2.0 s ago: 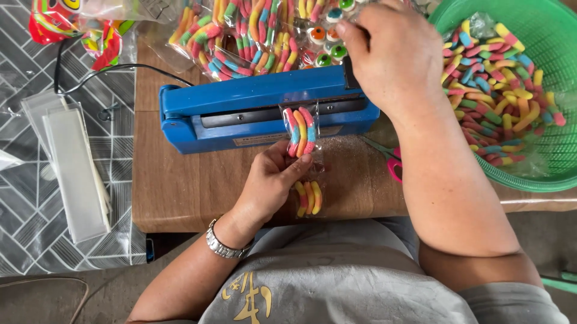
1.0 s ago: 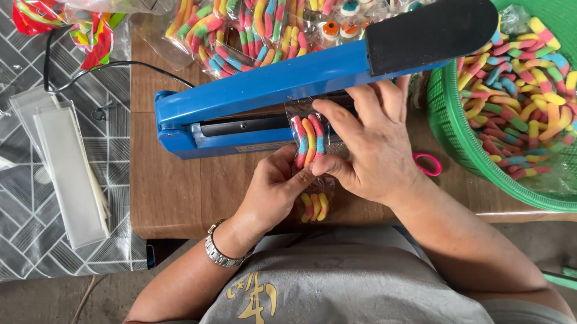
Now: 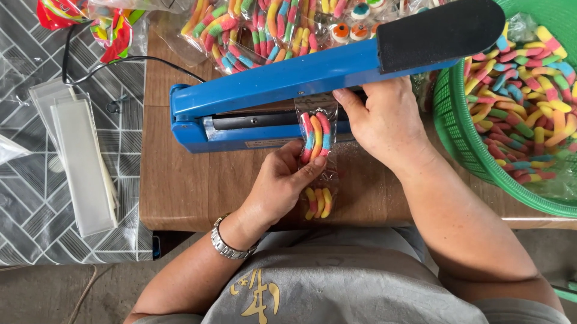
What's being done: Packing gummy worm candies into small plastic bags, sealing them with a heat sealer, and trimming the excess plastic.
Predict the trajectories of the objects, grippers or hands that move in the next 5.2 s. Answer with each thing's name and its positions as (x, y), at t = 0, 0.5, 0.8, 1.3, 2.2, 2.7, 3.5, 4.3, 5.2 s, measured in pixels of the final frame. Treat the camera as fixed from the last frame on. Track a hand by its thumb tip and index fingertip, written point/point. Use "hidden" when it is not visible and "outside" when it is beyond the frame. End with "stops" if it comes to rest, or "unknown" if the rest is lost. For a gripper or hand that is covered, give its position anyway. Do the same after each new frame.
packet of pink-blue and orange gummy worms: (316, 135) (317, 135) (317, 135) (341, 150) (386, 142) (401, 154) (401, 162) hidden hidden
packet of yellow-pink gummy worms: (318, 202) (318, 204) (321, 203) (315, 210) (338, 209) (346, 216) (343, 221) hidden hidden
pink-handled scissors: (425, 165) (425, 165) (425, 165) (413, 165) (400, 213) (398, 215) (382, 213) (406, 161) (406, 161)
left hand: (331, 154)/(321, 165) (334, 150)/(325, 161) (333, 153)/(327, 162) (326, 186)/(332, 142) (349, 191)/(377, 159) (362, 200)/(390, 171) (367, 210)/(388, 180) unknown
right hand: (340, 92)/(344, 85) (339, 95)/(337, 84) (326, 101)/(332, 99) (419, 170)/(417, 161) (402, 242)/(396, 205) (400, 242)/(396, 210) (386, 236)/(378, 205) (374, 204)/(384, 200) (373, 194)/(370, 185)

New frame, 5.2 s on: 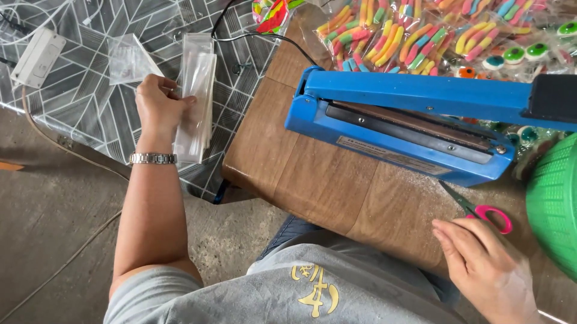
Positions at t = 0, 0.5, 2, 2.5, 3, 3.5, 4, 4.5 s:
narrow clear plastic bag: (193, 103) hidden (563, 276) (550, 251) (552, 249) (552, 248) (553, 241) (547, 235)
left hand: (194, 102)/(175, 89) (161, 86)/(164, 88) outside/(568, 282) (565, 240)/(568, 246) (562, 238)/(569, 240) (564, 235)/(570, 239) (569, 228)/(572, 236) (565, 222)/(563, 230)
right hand: (437, 231)/(437, 222) (439, 235)/(438, 225) outside outside outside outside outside outside

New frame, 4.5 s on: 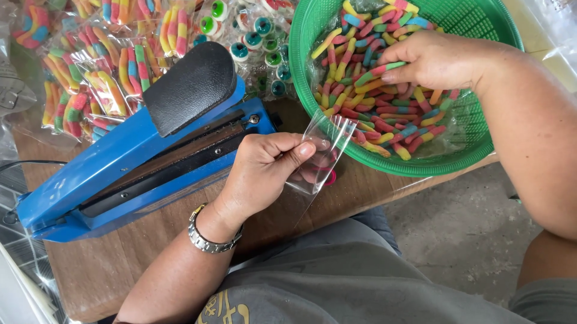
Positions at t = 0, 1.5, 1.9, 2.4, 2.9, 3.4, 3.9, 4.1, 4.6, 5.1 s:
narrow clear plastic bag: (315, 165) (314, 166) (313, 164) (314, 170) (314, 167) (306, 168) (301, 175) (300, 178) (320, 173) (233, 183)
bunch of green-pink and yellow-orange gummy worms: (380, 75) (354, 104) (356, 99) (349, 110) (330, 124) (318, 135) (309, 151) (304, 168) (307, 187) (251, 223)
left hand: (312, 149)/(326, 148) (316, 148)/(329, 149) (311, 144)/(326, 140) (316, 147)/(326, 156) (312, 145)/(324, 131) (308, 144)/(296, 137) (303, 142)/(291, 143) (303, 148)/(293, 147) (326, 202)/(326, 176) (269, 239)/(257, 235)
right hand: (384, 76)/(380, 76) (367, 90)/(338, 86) (363, 88)/(346, 83) (353, 103)/(334, 95) (331, 106)/(318, 103) (318, 115)/(311, 107) (313, 146)/(314, 113) (309, 147)/(310, 132) (335, 171)/(353, 181) (261, 268)/(261, 169)

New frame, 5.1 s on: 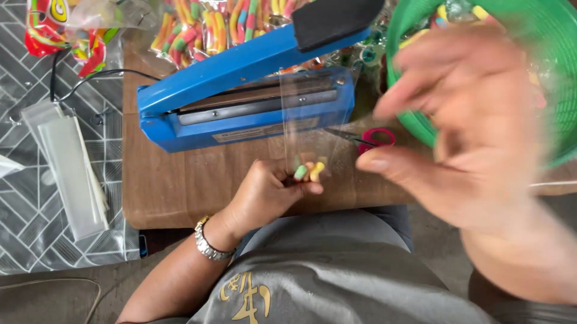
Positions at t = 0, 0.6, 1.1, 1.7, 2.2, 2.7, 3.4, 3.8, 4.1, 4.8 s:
blue heat sealer arm with black handle: (261, 59) (261, 59) (261, 59) (261, 59) (262, 66) (250, 90) (252, 92) (252, 89) (248, 91) (255, 86)
narrow clear plastic bag: (305, 131) (324, 147) (313, 136) (268, 108) (273, 104) (273, 111) stops
bunch of green-pink and yellow-orange gummy worms: (309, 171) (325, 174) (315, 163) (271, 120) (276, 121) stops
left hand: (321, 189)/(311, 183) (335, 197)/(318, 195) (323, 183)/(318, 183) (279, 138)/(287, 150) (280, 134)/(286, 151) (279, 137)/(285, 150) (289, 152)/(298, 150) (290, 153)/(301, 144) (287, 152)/(299, 147) (285, 154)/(293, 150)
right hand: (356, 167)/(397, 71) (325, 147)/(325, 140) (321, 135)/(336, 105) (270, 133)/(271, 94) (283, 51)/(294, 35) (317, 21)/(312, 36) (291, 37)/(307, 40) (292, 35)/(309, 41) (293, 35)/(307, 44) (294, 20)/(312, 29)

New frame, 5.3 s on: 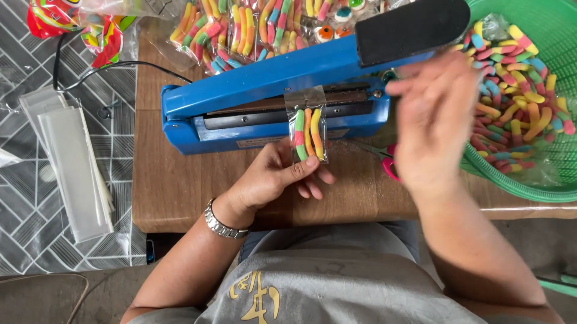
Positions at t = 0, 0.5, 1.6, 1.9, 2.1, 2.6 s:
left hand: (317, 161)/(325, 161) (311, 155)/(325, 161) (312, 154)/(321, 164) (310, 150)/(318, 160) (310, 148)/(318, 160) (314, 160)/(323, 169)
right hand: (406, 92)/(419, 62) (309, 155)/(312, 98) (336, 110)/(347, 78) (327, 79)/(327, 79) (317, 85)/(319, 84) (319, 103)/(332, 102)

